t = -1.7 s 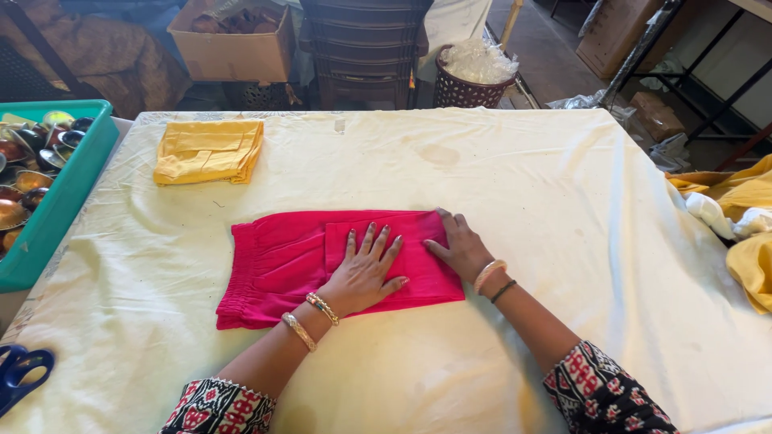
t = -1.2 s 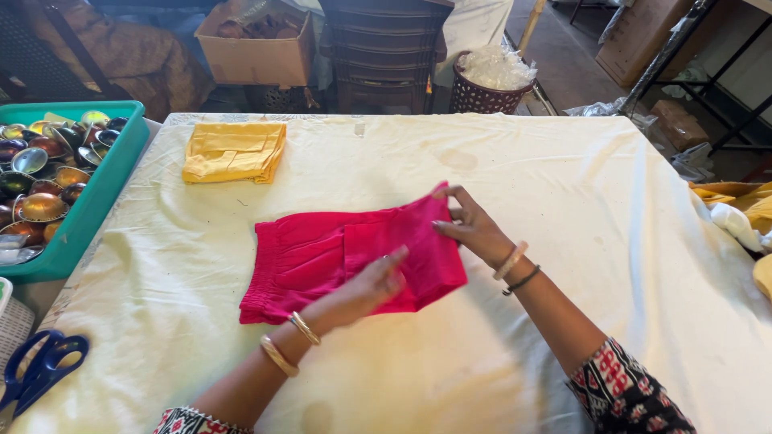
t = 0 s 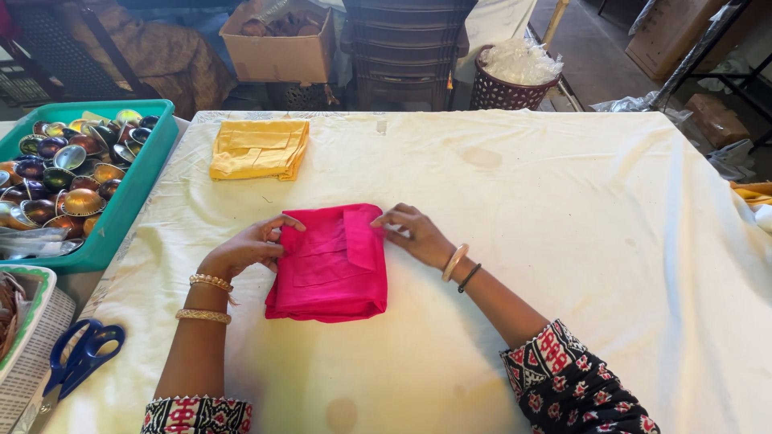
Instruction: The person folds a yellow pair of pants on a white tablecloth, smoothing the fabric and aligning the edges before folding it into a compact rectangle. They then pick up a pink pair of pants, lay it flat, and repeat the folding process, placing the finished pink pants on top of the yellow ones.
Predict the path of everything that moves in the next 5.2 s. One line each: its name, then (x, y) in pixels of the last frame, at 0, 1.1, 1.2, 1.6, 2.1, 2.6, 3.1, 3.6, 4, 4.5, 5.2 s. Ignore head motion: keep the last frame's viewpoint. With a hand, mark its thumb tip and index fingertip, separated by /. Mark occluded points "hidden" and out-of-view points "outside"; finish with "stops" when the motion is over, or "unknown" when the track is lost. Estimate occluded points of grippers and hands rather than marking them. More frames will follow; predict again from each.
left hand: (283, 256)/(303, 232) (390, 298)/(381, 250) (394, 309)/(394, 261) (363, 274)/(340, 231) (305, 240)/(283, 210) (280, 236)/(255, 215) (327, 298)/(305, 253) (342, 328)/(333, 281) (350, 309)/(341, 309) (365, 332)/(355, 322) (382, 366)/(381, 342)
right hand: (384, 235)/(373, 223) (373, 237)/(360, 218) (377, 237)/(364, 213) (363, 260)/(357, 225) (362, 270)/(360, 222) (361, 271)/(359, 224) (365, 275)/(368, 222) (379, 301)/(365, 260) (358, 326)/(378, 299) (370, 300)/(385, 293) (376, 307)/(384, 283)

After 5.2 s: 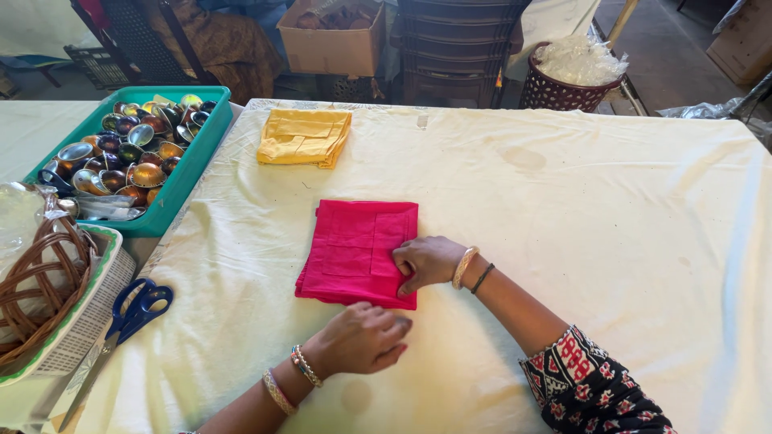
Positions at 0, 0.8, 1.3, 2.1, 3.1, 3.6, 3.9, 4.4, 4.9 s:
pink pants: (359, 253) (363, 256) (366, 254) (385, 245) (435, 231) (438, 242) (393, 215) (339, 107) (306, 130)
left hand: (403, 350)/(404, 327) (383, 252)/(380, 215) (341, 250)/(303, 215) (348, 246)/(369, 192) (381, 206)/(359, 175) (418, 220)/(453, 166) (376, 188)/(413, 167) (321, 94)/(321, 57) (312, 144)/(272, 138)
right hand: (403, 294)/(413, 272) (395, 247)/(397, 215) (403, 228)/(412, 211) (440, 195)/(423, 194) (458, 195)/(449, 187) (464, 205)/(451, 192) (477, 186)/(454, 190) (467, 199)/(452, 205) (464, 204)/(451, 207)

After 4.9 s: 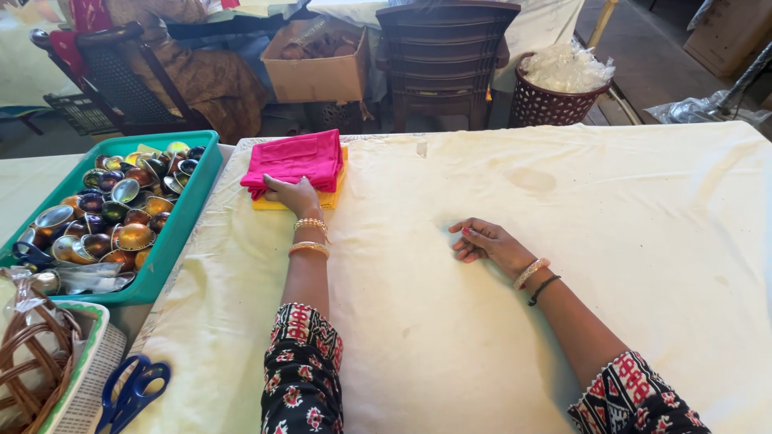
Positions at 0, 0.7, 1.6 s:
left hand: (302, 176)/(260, 175) (290, 190)/(255, 180) (343, 196)/(323, 177)
right hand: (465, 230)/(452, 232) (462, 231)/(449, 233) (450, 235)/(439, 235)

